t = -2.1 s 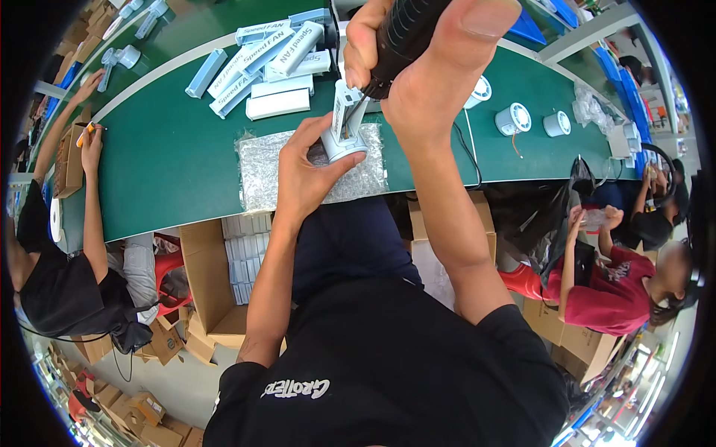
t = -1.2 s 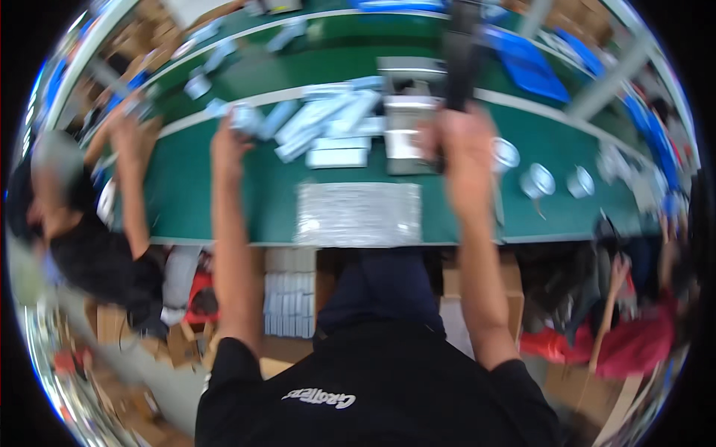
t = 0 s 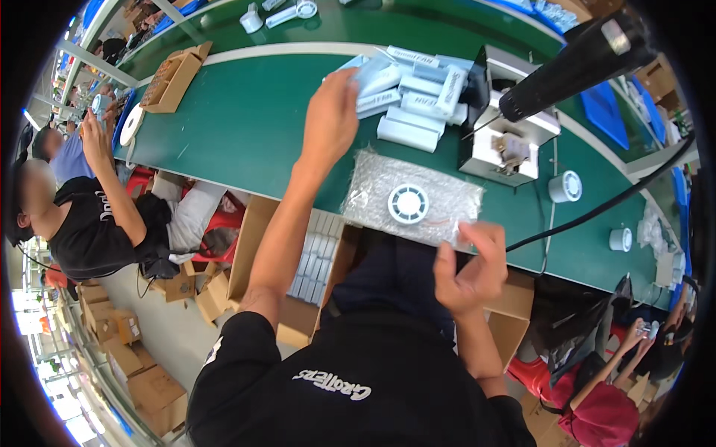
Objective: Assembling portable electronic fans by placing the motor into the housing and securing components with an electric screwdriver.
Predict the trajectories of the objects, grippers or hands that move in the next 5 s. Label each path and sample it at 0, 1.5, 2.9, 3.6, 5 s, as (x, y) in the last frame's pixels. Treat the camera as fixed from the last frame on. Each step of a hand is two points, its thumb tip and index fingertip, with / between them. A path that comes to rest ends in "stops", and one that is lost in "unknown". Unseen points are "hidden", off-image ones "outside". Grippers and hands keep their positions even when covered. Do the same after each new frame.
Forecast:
black electric screwdriver: (576, 67) (576, 67) hidden hidden (613, 169)
round light blue fan motor head: (408, 203) (394, 218) (415, 206) (415, 205) (428, 192)
light blue Speed FAN handle housing: (378, 80) (361, 144) (452, 194) (449, 201) (463, 180)
left hand: (355, 87)/(355, 73) (369, 151)/(376, 139) (427, 232)/(425, 174) (430, 223)/(435, 175) (449, 213)/(448, 167)
right hand: (441, 244)/(463, 216) (383, 241)/(385, 189) (440, 211)/(446, 181) (447, 215)/(446, 182) (641, 171)/(624, 130)

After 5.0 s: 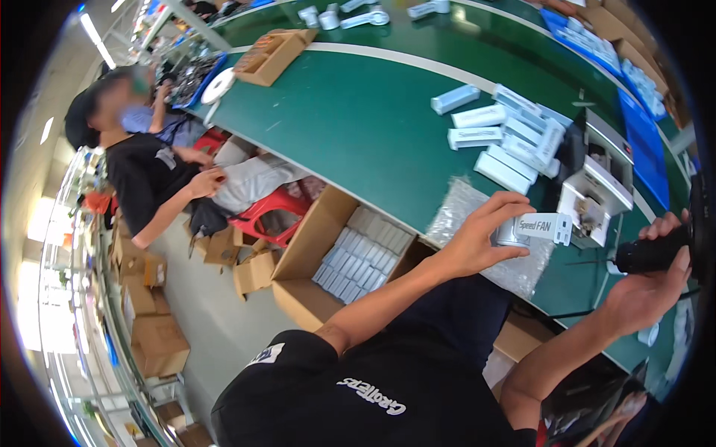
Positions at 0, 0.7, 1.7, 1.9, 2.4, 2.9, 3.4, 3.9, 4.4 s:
black electric screwdriver: (666, 248) (684, 275) (669, 213) (666, 238) (643, 208) (679, 228) (642, 197) (687, 245) (628, 195)
light blue Speed FAN handle housing: (544, 228) (542, 213) (538, 206) (539, 206) (542, 206) (536, 201) (533, 201) (542, 206) (540, 205)

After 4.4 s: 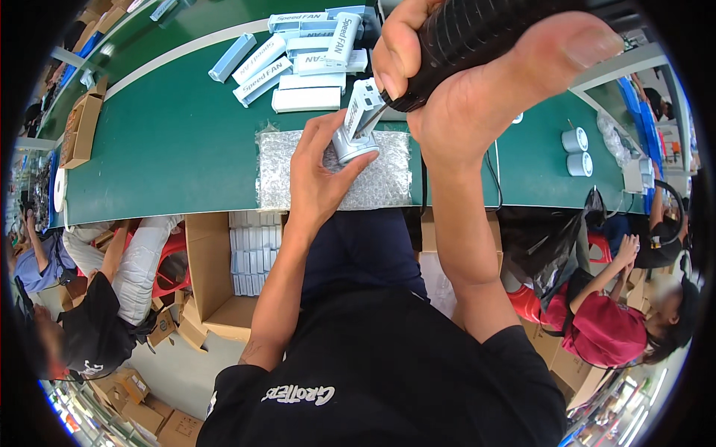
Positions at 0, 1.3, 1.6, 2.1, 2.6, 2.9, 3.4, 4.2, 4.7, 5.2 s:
black electric screwdriver: (464, 39) (556, 24) (562, 80) (498, 50) (487, 47) (507, 57) (464, 30) (537, 66) outside outside
round light blue fan motor head: (355, 145) (356, 147) (353, 149) (364, 148) (363, 146) (360, 149) (349, 141) (344, 156) (258, 119) (184, 34)
light blue Speed FAN handle housing: (362, 107) (368, 112) (363, 110) (371, 109) (373, 107) (370, 112) (356, 105) (367, 110) (216, 103) (158, 47)
left hand: (371, 155)/(348, 112) (372, 159)/(354, 117) (371, 158)/(350, 115) (372, 157)/(350, 113) (375, 157)/(354, 113) (374, 159)/(352, 115) (366, 154)/(343, 113) (381, 154)/(356, 109) (315, 144)/(276, 101) (174, 39)/(187, 50)
right hand: (601, 101)/(426, 15) (648, 82)/outside (667, 216)/outside (577, 106)/(395, 14) (551, 78)/(414, 21) (584, 172)/(447, 25) (527, 24)/(390, 11) (504, 99)/(484, 69) (414, 173)/(421, 130) (494, 209)/(471, 191)

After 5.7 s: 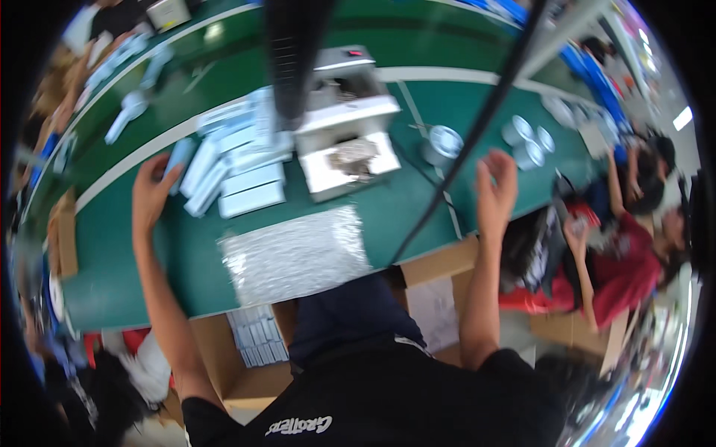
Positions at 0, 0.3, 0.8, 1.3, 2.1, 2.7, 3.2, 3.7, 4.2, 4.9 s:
round light blue fan motor head: (442, 145) (462, 154) (412, 340) (352, 230) (317, 238) (324, 243) (325, 236) (321, 241) (317, 270) (327, 253)
light blue Speed FAN handle housing: (179, 163) (168, 155) (300, 258) (261, 218) (234, 222) (336, 217) (336, 204) (348, 230) (372, 224) (360, 219)
left hand: (176, 161)/(170, 152) (180, 156)/(174, 148) (230, 252)/(250, 213) (249, 196)/(259, 176) (263, 199)/(251, 183) (347, 230)/(326, 192) (351, 247)/(317, 199) (350, 253)/(320, 208) (364, 258)/(344, 216) (357, 250)/(335, 214)
right hand: (478, 164)/(489, 155) (474, 153)/(479, 137) (429, 350)/(371, 318) (330, 248)/(357, 195) (307, 258)/(320, 210) (327, 226)/(337, 194) (331, 222)/(327, 180) (345, 242)/(331, 206) (369, 235)/(367, 204) (411, 198)/(403, 147)

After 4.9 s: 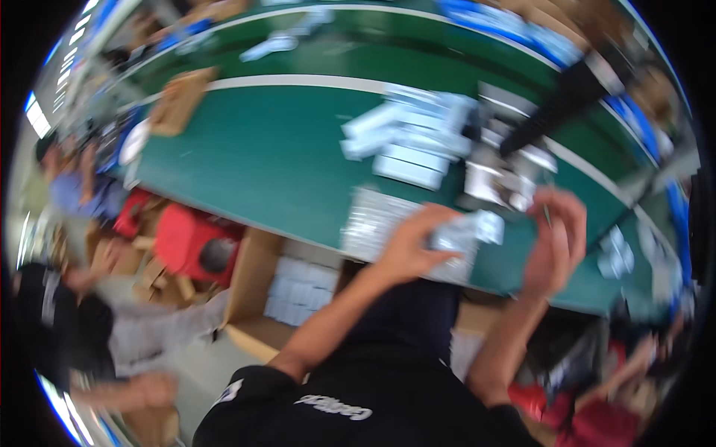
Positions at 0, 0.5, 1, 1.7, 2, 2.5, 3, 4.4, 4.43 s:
black electric screwdriver: (565, 101) (623, 200) (555, 166) (592, 200) (576, 184) (538, 171) (547, 165) (524, 156) (547, 156)
light blue Speed FAN handle housing: (483, 227) (458, 200) (467, 201) stops
left hand: (456, 257)/(458, 217) (444, 240)/(435, 207) (444, 244)/(437, 205) (451, 244)/(444, 205) (452, 246)/(446, 207) (448, 243)/(441, 203) stops
right hand: (537, 223)/(543, 186) (665, 204)/(622, 162) (650, 156)/(578, 137) (641, 272)/(541, 200) (632, 193)/(531, 157) (586, 145)/(551, 163) (641, 152)/(586, 142) (620, 161)/(542, 157) (645, 163)/(561, 153)

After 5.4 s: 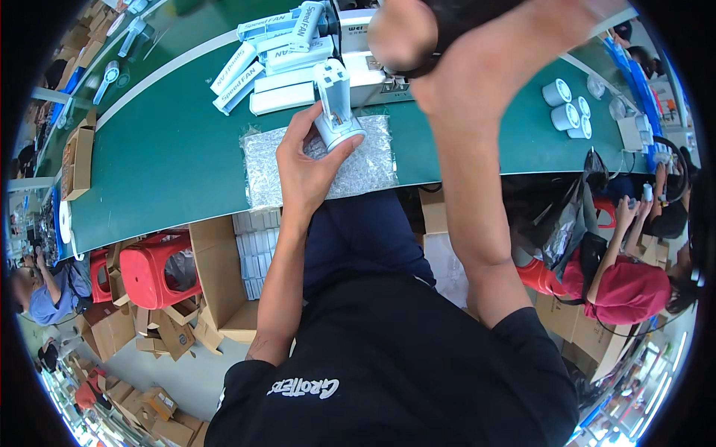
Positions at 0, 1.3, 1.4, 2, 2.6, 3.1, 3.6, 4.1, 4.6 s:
black electric screwdriver: (459, 25) outside (520, 20) outside stops
round light blue fan motor head: (339, 131) (332, 131) (319, 143) (219, 84) (163, 56) stops
light blue Speed FAN handle housing: (333, 89) (337, 92) (327, 104) (207, 69) (143, 62) stops
round light blue fan motor head: (565, 116) (565, 116) (565, 116) (574, 120) (483, 259) (362, 115) (335, 156) (340, 137) (341, 137)
light blue Speed FAN handle housing: (239, 87) (239, 87) (239, 87) (239, 87) (220, 105) (254, 134) (246, 112) (264, 93) (333, 103)
left hand: (358, 142)/(329, 107) (361, 144)/(330, 109) (336, 147)/(304, 116) (221, 64)/(211, 54) (217, 114)/(209, 104) (252, 142)/(274, 133) (248, 115)/(275, 111) (293, 99)/(304, 93) (346, 134)/(332, 114)

